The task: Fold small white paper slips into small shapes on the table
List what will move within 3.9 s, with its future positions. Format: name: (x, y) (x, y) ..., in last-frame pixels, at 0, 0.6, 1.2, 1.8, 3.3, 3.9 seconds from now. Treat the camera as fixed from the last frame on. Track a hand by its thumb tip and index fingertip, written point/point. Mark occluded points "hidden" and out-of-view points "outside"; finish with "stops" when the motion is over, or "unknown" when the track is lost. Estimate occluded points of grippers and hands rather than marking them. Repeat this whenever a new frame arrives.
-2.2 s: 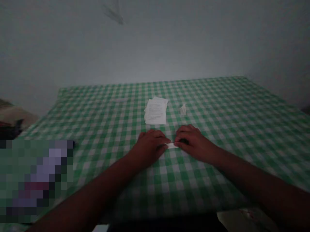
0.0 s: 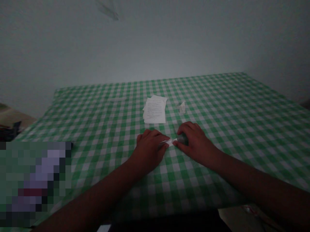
folded white paper slip: (170, 142) (169, 140) (166, 146) (164, 147) (167, 143) (170, 149)
left hand: (166, 145)/(170, 141) (167, 144)/(167, 141) (163, 148)/(169, 145) (162, 149)/(168, 143) (164, 151)/(167, 141) (167, 157)/(169, 147)
right hand: (176, 142)/(178, 136) (179, 147)/(168, 146) (172, 143)/(169, 142) (170, 145)/(168, 140) (174, 140)/(175, 133) (179, 134)/(178, 132)

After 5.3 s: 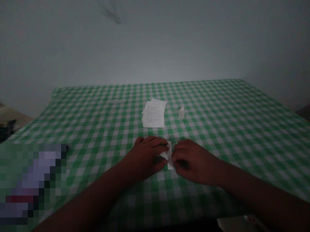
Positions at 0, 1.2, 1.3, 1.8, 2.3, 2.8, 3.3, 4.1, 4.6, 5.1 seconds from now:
left hand: (164, 162)/(170, 152) (167, 167)/(169, 147) (166, 167)/(169, 147) (164, 165)/(173, 160) (162, 159)/(166, 145) (162, 158)/(171, 149) (161, 154)/(166, 149) (157, 156)/(161, 156) (157, 161)/(161, 154) (163, 156)/(164, 154)
right hand: (176, 165)/(177, 167) (176, 166)/(176, 170) (177, 171)/(175, 174) (172, 154)/(167, 146) (173, 153)/(171, 148) (172, 150)/(172, 147) (171, 150)/(169, 148) (173, 153)/(170, 156) (178, 152)/(175, 152) (169, 155)/(166, 154)

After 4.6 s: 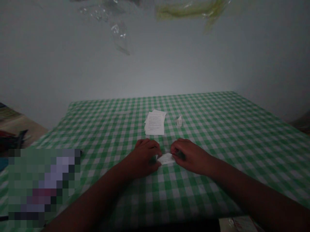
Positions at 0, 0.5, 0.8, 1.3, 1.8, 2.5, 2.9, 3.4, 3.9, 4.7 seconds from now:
folded white paper slip: (166, 159) (167, 159) (167, 159) (167, 159) (166, 158) (168, 156) (167, 156) (166, 154) (167, 154) (166, 151)
left hand: (159, 165)/(162, 158) (163, 161)/(165, 159) (158, 161)/(159, 161) (158, 162)/(161, 161) (159, 163)/(162, 157) (162, 159)/(163, 159) (159, 157)/(162, 158) (157, 156)/(156, 156) (159, 157)/(159, 155) (157, 154)/(158, 155)
right hand: (177, 156)/(174, 156) (169, 159)/(166, 159) (175, 158)/(174, 160) (172, 157)/(170, 157) (172, 156)/(171, 158) (171, 164)/(168, 157) (174, 157)/(169, 157) (176, 156)/(172, 158) (177, 156)/(172, 157) (175, 152)/(174, 151)

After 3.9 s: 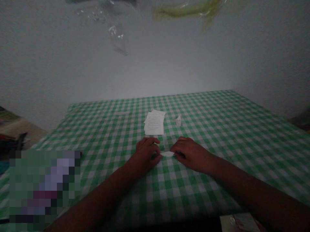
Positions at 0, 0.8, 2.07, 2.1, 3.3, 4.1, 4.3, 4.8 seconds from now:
left hand: (159, 157)/(159, 155) (157, 154)/(158, 155) (158, 153)/(158, 155) (158, 153)/(158, 155) (156, 155)/(169, 150) (159, 161)/(169, 153) (159, 160)/(168, 154) (162, 156)/(166, 156)
right hand: (176, 155)/(172, 156) (175, 151)/(174, 150) (173, 151)/(173, 151) (173, 151)/(173, 152) (174, 150)/(172, 152) (178, 150)/(176, 151) (177, 148)/(175, 149) (169, 165)/(167, 165)

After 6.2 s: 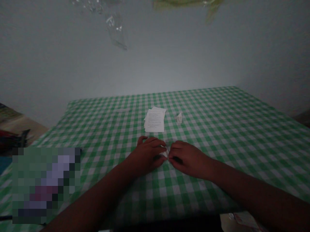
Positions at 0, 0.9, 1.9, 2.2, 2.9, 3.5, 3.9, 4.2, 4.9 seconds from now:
folded white paper slip: (166, 153) (169, 157) (171, 160) (171, 160) (171, 159) (170, 161) (171, 160) (169, 155) (167, 154)
left hand: (164, 159)/(168, 154) (167, 167)/(171, 161) (169, 173)/(175, 162) (169, 174)/(175, 162) (169, 173)/(174, 163) (162, 168)/(175, 162) (164, 163)/(170, 156) (166, 160)/(164, 156) (166, 159)/(171, 150)
right hand: (170, 160)/(170, 162) (174, 149)/(173, 151) (173, 153)/(173, 153) (172, 151)/(173, 153) (172, 148)/(173, 151) (175, 156)/(174, 158) (179, 167)/(176, 159) (177, 168)/(178, 157) (175, 159)/(177, 153)

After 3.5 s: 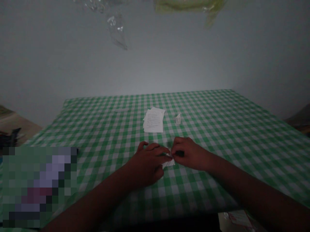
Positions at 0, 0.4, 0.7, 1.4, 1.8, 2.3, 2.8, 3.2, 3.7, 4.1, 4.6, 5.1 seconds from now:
folded white paper slip: (169, 161) (170, 161) (168, 155) (166, 154) (165, 155) (165, 155) (167, 155) stops
left hand: (161, 168)/(173, 162) (163, 163)/(169, 157) (165, 160)/(163, 157) (165, 159)/(170, 151) (164, 160)/(167, 152) (165, 161)/(167, 154) (165, 161)/(167, 154) (166, 160)/(171, 155) (166, 160)/(171, 158) (165, 159)/(169, 157) (164, 158)/(169, 155) (165, 158)/(169, 154)
right hand: (174, 156)/(173, 158) (178, 167)/(175, 159) (175, 168)/(177, 158) (174, 159)/(176, 153) (174, 155)/(174, 155) (172, 155)/(172, 159) (175, 159)/(172, 159) (177, 163)/(176, 162) (181, 162)/(175, 164) (174, 159)/(173, 159) stops

